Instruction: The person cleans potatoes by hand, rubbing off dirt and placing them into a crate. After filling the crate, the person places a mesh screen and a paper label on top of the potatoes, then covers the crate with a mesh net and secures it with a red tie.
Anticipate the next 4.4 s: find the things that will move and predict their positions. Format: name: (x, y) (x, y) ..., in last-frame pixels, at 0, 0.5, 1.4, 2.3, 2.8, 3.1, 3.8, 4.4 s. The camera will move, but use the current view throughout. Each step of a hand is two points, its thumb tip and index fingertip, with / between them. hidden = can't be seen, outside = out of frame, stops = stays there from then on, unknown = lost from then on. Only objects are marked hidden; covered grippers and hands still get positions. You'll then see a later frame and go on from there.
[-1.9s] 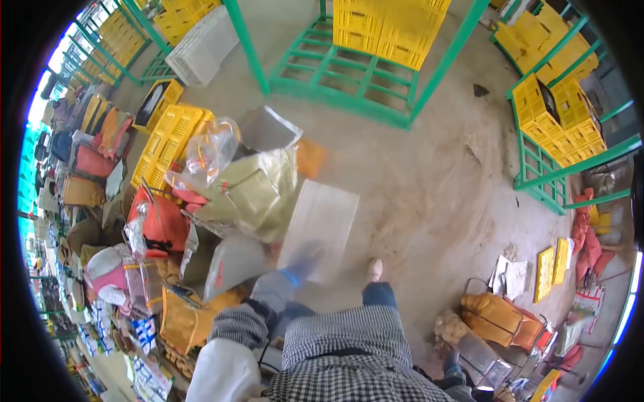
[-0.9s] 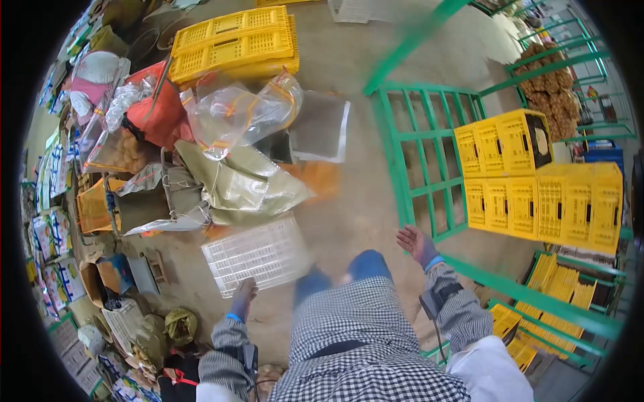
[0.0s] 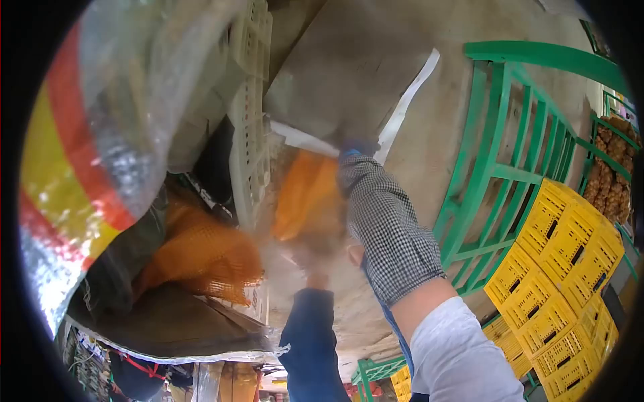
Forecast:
grey paper label sheet: (347, 80) (485, 117) hidden hidden hidden hidden outside outside
grey paper sheet: hidden hidden hidden (528, 319) (490, 136) (442, 50) (357, 102) (357, 102)
left hand: (263, 380)/(268, 374) outside unknown
right hand: (349, 135)/(360, 133) (505, 230)/(519, 196) unknown

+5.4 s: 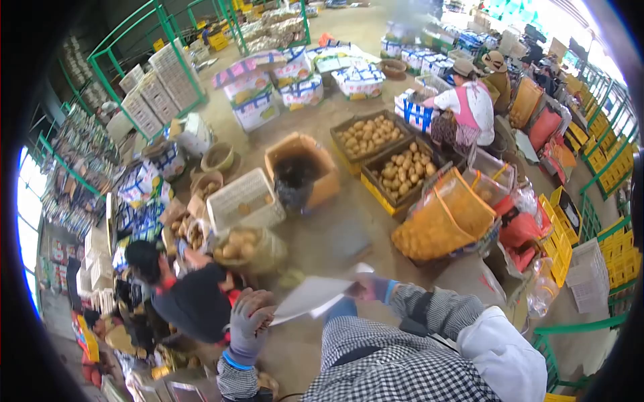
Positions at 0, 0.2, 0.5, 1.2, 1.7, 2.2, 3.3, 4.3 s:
grey paper label sheet: (314, 296) (309, 216) (347, 122) (368, 111) (364, 139) stops
black mesh net liner: (370, 137) (370, 137) (370, 137) (370, 137) (370, 137) (369, 151) stops
left hand: (273, 316)/(273, 309) (266, 231)/(270, 223) (302, 147)/(309, 140) (349, 121)/(350, 119) (336, 132)/(334, 132) (331, 133)/(333, 135) (336, 134)/(330, 138) (337, 136)/(332, 138)
right hand: (346, 279)/(341, 281) (365, 219)/(360, 217) (386, 138)/(384, 135) (391, 125)/(391, 124) (382, 144)/(384, 142) (362, 148)/(364, 152) (392, 139)/(401, 140) (402, 118)/(405, 118)

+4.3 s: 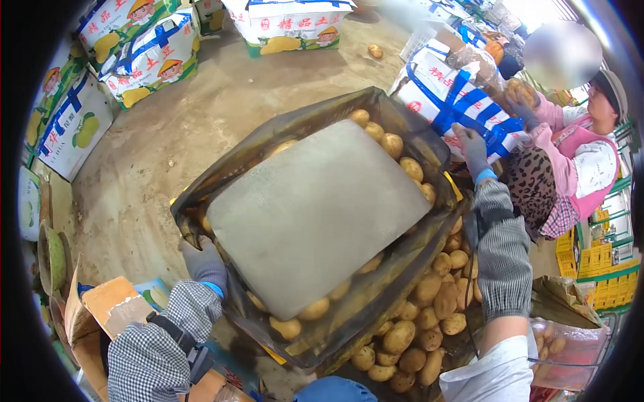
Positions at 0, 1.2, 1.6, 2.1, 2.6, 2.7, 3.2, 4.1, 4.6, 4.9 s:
black mesh net liner: (317, 229) (315, 215) (312, 215) (309, 216) (304, 215) (307, 211) (316, 212) (301, 210) (322, 233) (316, 233)
left hand: (201, 235)/(187, 236) (182, 277)/(187, 276) (193, 299)/(195, 288) (182, 292)/(186, 301) (185, 313)/(176, 310) (184, 312)/(180, 306) (203, 332)/(192, 337) (357, 227)/(344, 207) (407, 176)/(393, 172) (402, 165)/(402, 170)
right hand: (446, 139)/(450, 133) (238, 346)/(223, 322) (242, 354)/(208, 342) (245, 347)/(214, 335) (188, 323)/(177, 307) (190, 313)/(184, 306) (242, 270)/(228, 258) (398, 165)/(390, 162) (389, 183)/(392, 175) (387, 182)/(381, 185)

